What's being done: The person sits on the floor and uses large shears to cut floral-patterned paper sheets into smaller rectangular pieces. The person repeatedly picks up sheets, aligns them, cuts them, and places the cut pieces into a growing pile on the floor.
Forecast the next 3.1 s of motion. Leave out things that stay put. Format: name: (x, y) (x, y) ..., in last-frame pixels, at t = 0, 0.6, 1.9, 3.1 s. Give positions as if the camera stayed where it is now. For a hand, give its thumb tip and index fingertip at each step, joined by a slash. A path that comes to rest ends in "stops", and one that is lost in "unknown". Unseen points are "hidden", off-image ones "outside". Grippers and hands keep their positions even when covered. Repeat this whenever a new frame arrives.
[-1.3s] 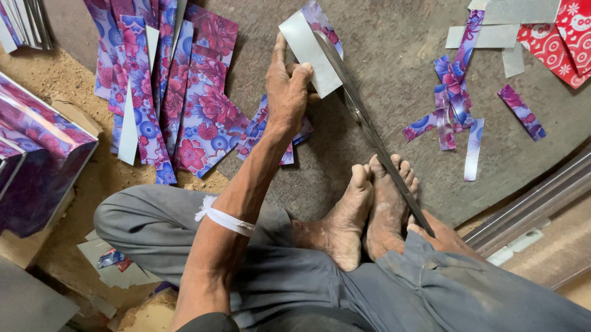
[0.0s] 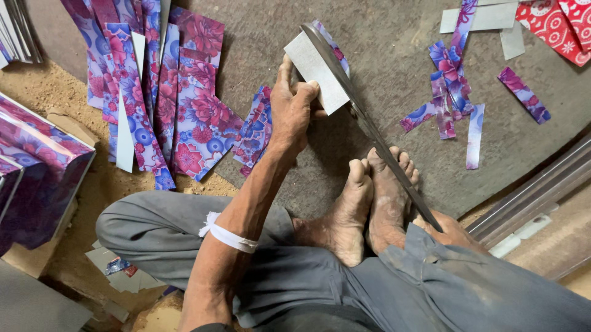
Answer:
large metal shears: (367, 126) (359, 138) (337, 131) (337, 131)
silver-backed rectangular sheet piece: (317, 72) (253, 125) (286, 173) hidden
floral offcut strip with pointed end: (334, 48) (333, 66) (333, 66) hidden
left hand: (313, 87)/(290, 51) (250, 138)/(246, 117) (295, 192)/(275, 165) (270, 148)/(267, 131)
right hand: (419, 224)/(418, 214) (425, 219)/(445, 207) (300, 150)/(270, 123) (368, 90)/(378, 69)

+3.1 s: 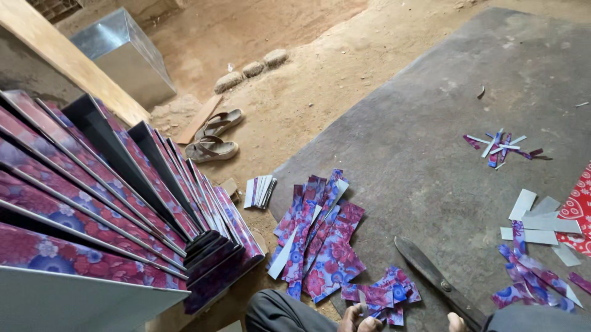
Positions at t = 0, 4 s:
left hand: (372, 315)/(369, 302) outside

